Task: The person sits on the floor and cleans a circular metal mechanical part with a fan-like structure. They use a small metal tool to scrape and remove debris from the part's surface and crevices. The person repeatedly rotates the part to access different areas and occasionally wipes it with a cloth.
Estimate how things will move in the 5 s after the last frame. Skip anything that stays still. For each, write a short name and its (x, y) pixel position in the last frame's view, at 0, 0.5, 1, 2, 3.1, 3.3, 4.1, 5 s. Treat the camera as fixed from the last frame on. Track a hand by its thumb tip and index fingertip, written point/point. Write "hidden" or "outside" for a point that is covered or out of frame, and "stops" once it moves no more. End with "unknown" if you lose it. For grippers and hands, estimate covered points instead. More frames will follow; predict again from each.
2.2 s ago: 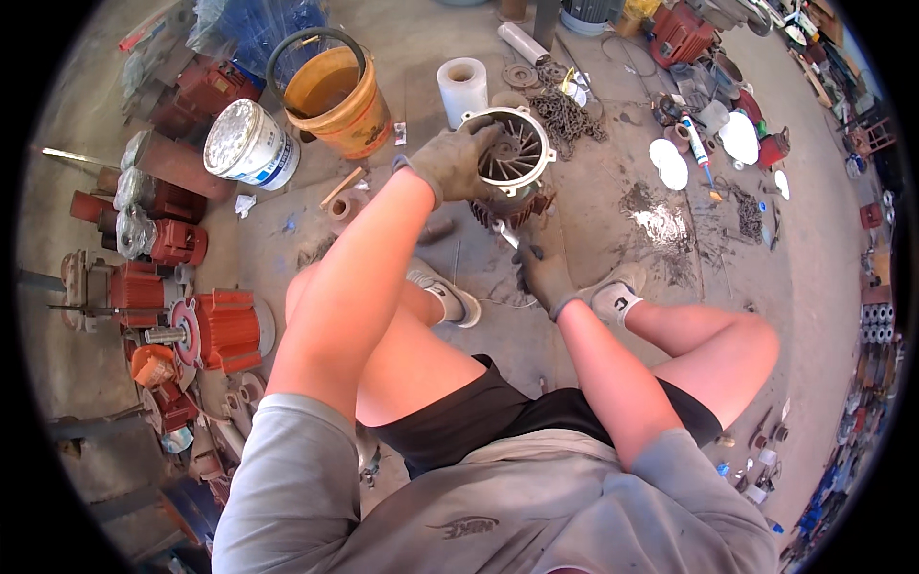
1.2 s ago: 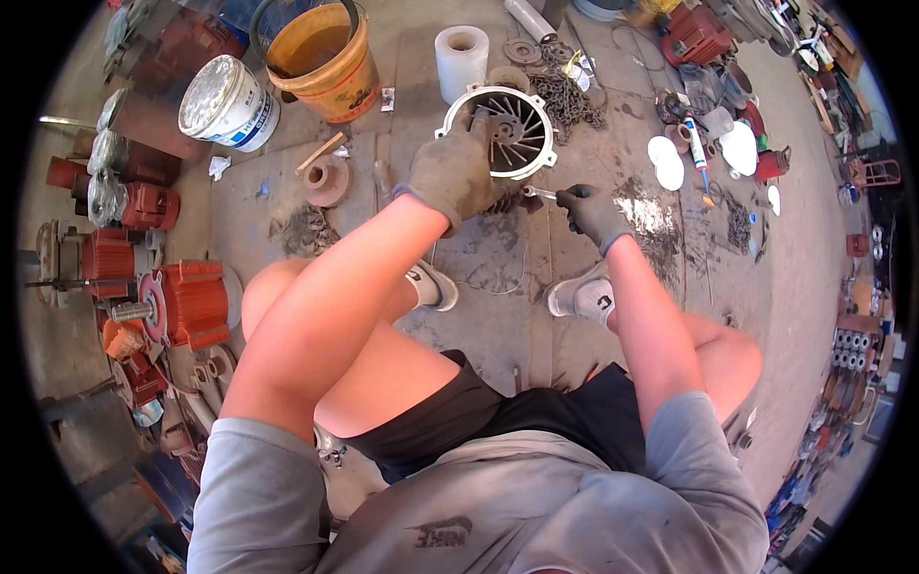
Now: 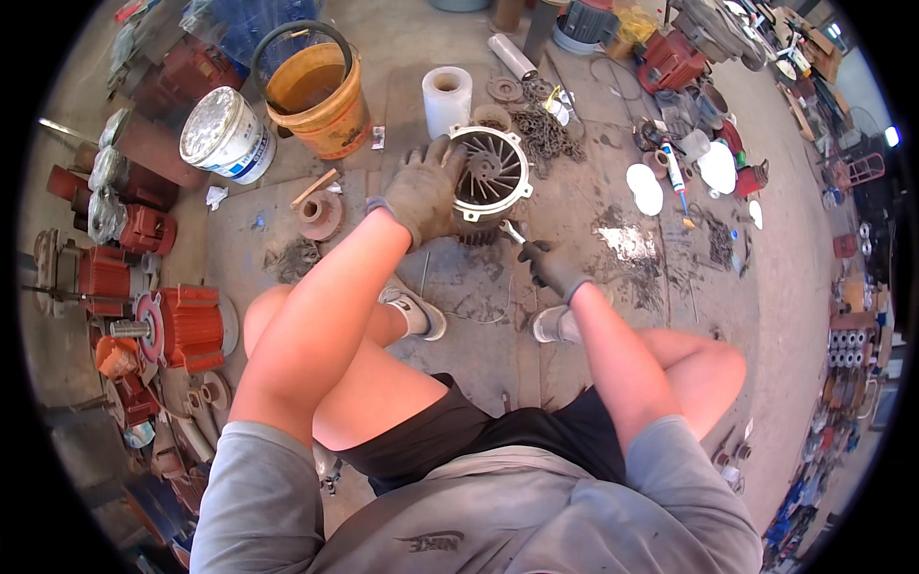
small silver wrench: (515, 235) (503, 245) (527, 228) (527, 227) (523, 234) (513, 246) (529, 227) (519, 273)
left hand: (468, 225)/(457, 147) (469, 224)/(460, 155) (485, 221)/(455, 161) (489, 227)/(456, 157) (483, 236)/(461, 162) (492, 237)/(464, 163) (487, 227)/(465, 154) (511, 223)/(456, 172)
right hand: (527, 243)/(524, 258) (501, 259)/(489, 273) (539, 234)/(537, 247) (541, 230)/(539, 243) (540, 237)/(537, 254) (517, 261)/(511, 270) (537, 225)/(549, 241) (526, 284)/(512, 293)

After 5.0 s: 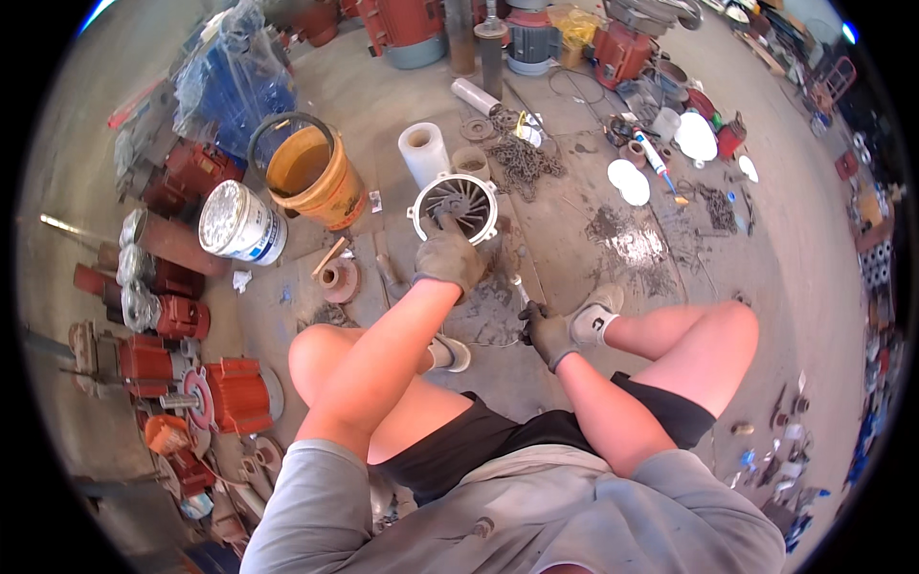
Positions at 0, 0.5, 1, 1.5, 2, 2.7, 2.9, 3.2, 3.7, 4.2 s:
small silver wrench: (521, 291) (509, 277) (513, 261) (521, 253) (522, 241) (507, 264) (515, 263) (522, 246) (521, 260) (525, 238)
left hand: (492, 247)/(437, 216) (454, 260)/(448, 190) (467, 253)/(448, 184) (480, 251)/(448, 190) (460, 248)/(444, 196) (477, 253)/(450, 194) (475, 250)/(453, 192) (475, 254)/(453, 193) (480, 251)/(453, 197) (486, 246)/(454, 195)
right hand: (529, 300)/(520, 312) (522, 282)/(519, 296) (523, 256)/(527, 276) (528, 256)/(532, 272) (529, 235)/(539, 246) (513, 273)/(511, 284) (522, 273)/(518, 286) (533, 243)/(537, 256) (527, 269)/(520, 280) (537, 232)/(537, 241)

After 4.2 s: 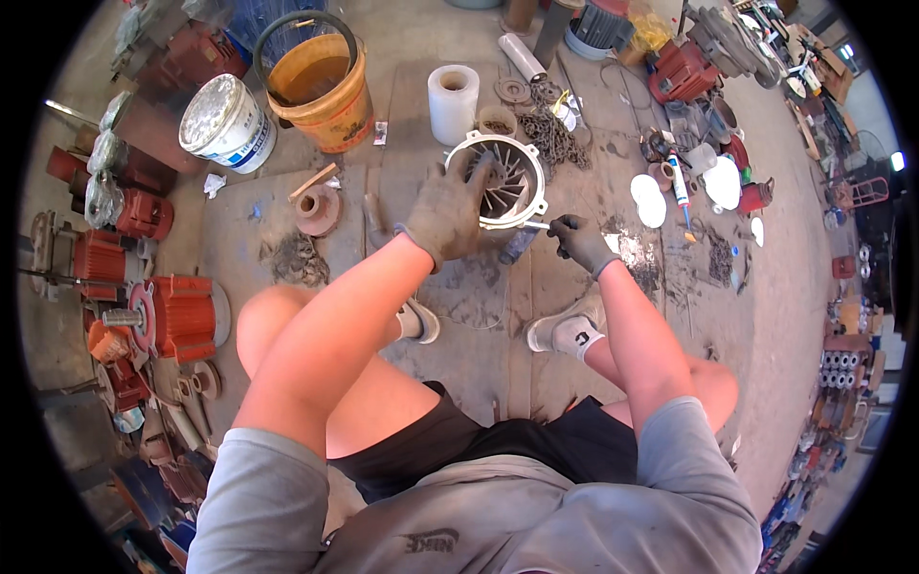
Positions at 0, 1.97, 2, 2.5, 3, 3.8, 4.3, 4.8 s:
small silver wrench: (537, 225) (522, 239) (526, 236) (532, 225) (515, 250) (525, 239) (520, 252) (529, 241)
left hand: (502, 229)/(484, 160) (486, 221)/(474, 142) (489, 222)/(474, 143) (486, 234)/(466, 150) (453, 196)/(466, 150) (467, 232)/(468, 139) (464, 221)/(462, 143) (466, 213)/(457, 150)
right hand: (553, 224)/(548, 233) (535, 242)/(531, 252) (537, 241)/(534, 250) (544, 220)/(545, 230) (522, 265)/(511, 274) (540, 241)/(538, 256) (519, 267)/(509, 273) (540, 248)/(537, 259)

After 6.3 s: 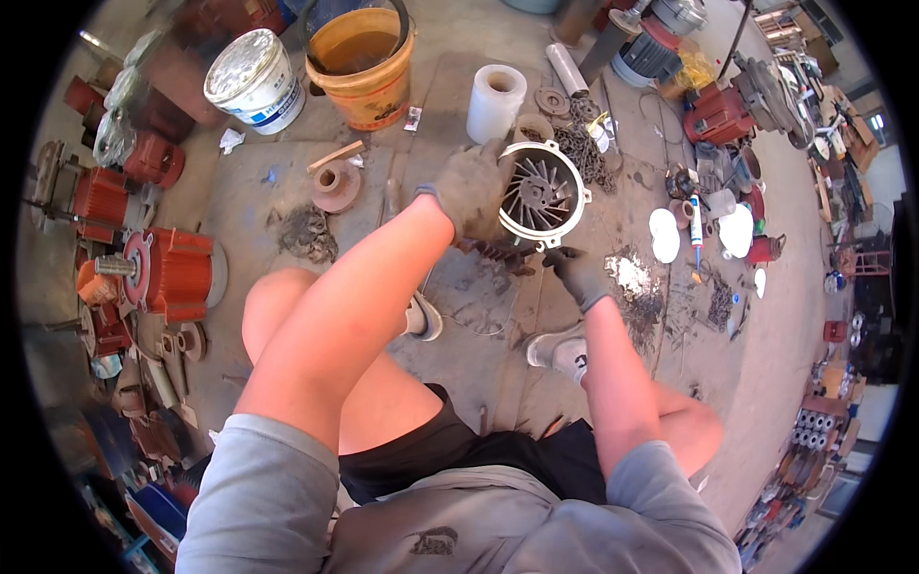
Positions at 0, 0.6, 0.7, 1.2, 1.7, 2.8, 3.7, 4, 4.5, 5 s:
left hand: (504, 220)/(504, 155) (508, 222)/(508, 156) (507, 220)/(506, 160) (504, 216)/(507, 156) (506, 216)/(505, 154) (496, 233)/(530, 154) stops

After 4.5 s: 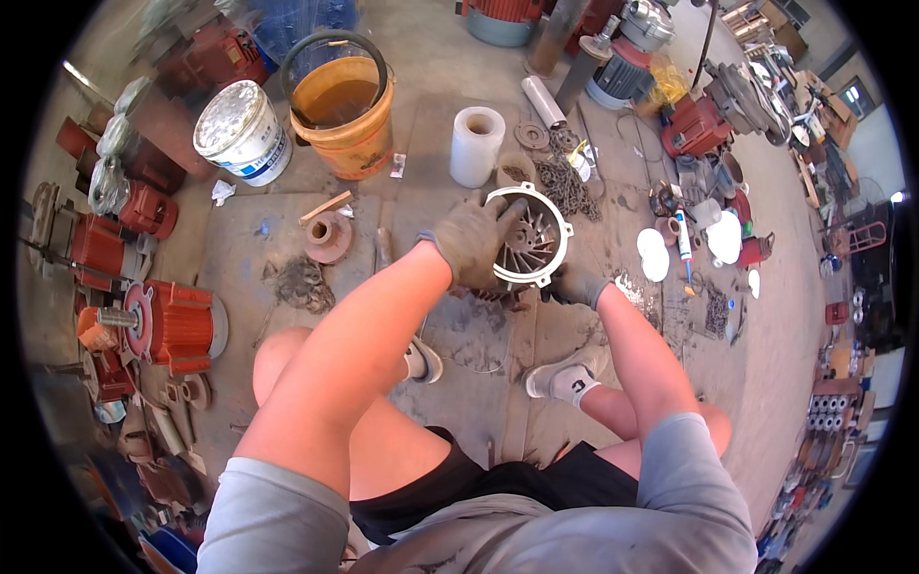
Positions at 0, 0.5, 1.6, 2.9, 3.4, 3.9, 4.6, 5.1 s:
right hand: (540, 283)/(545, 298) (540, 282)/(543, 296) (528, 281)/(540, 293) (532, 275)/(531, 299) (530, 276)/(526, 290) (534, 278)/(529, 291) (533, 276)/(550, 293) (532, 277)/(541, 286)

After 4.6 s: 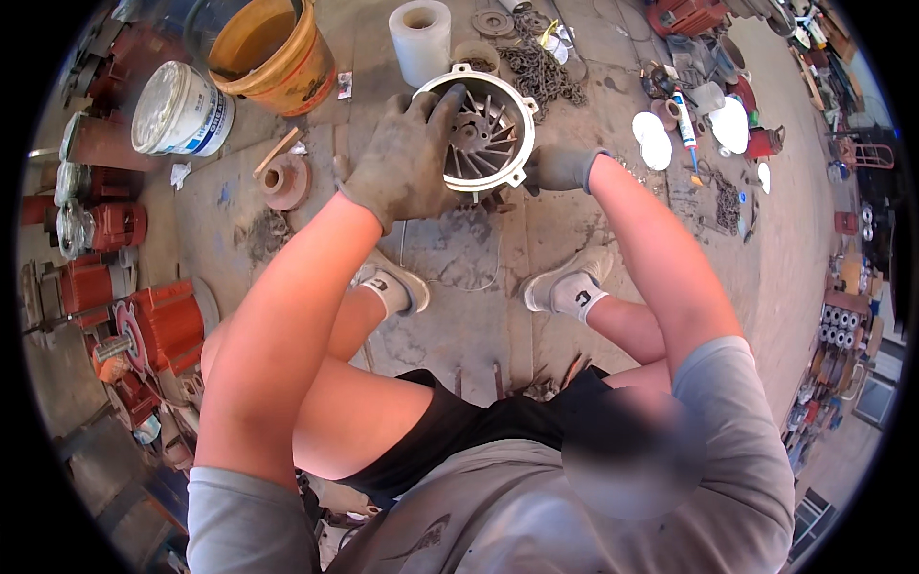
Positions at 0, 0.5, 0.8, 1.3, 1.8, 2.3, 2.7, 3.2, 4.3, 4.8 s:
motor with round impeller housing: (474, 132) (475, 130) (479, 133) (478, 132) (471, 130) (451, 137) (460, 138) stops
small silver wrench: hidden hidden hidden hidden hidden (511, 251) (514, 179) hidden hidden hidden
left hand: (458, 183)/(451, 86) (457, 177)/(449, 84) (451, 178)/(450, 85) (453, 183)/(453, 82) (465, 188)/(441, 88) (492, 197)/(403, 118) (450, 202)/(433, 104) (459, 194)/(418, 106) (459, 190)/(422, 110) (460, 196)/(424, 121)
right hand: (508, 176)/(533, 193) (508, 178)/(522, 185) (510, 176)/(522, 184) (506, 177)/(517, 194) (595, 113)/(583, 125) (511, 256)/(497, 264) (518, 185)/(517, 196) (509, 164)/(521, 176) (508, 186)/(498, 196) (507, 180)/(501, 190)

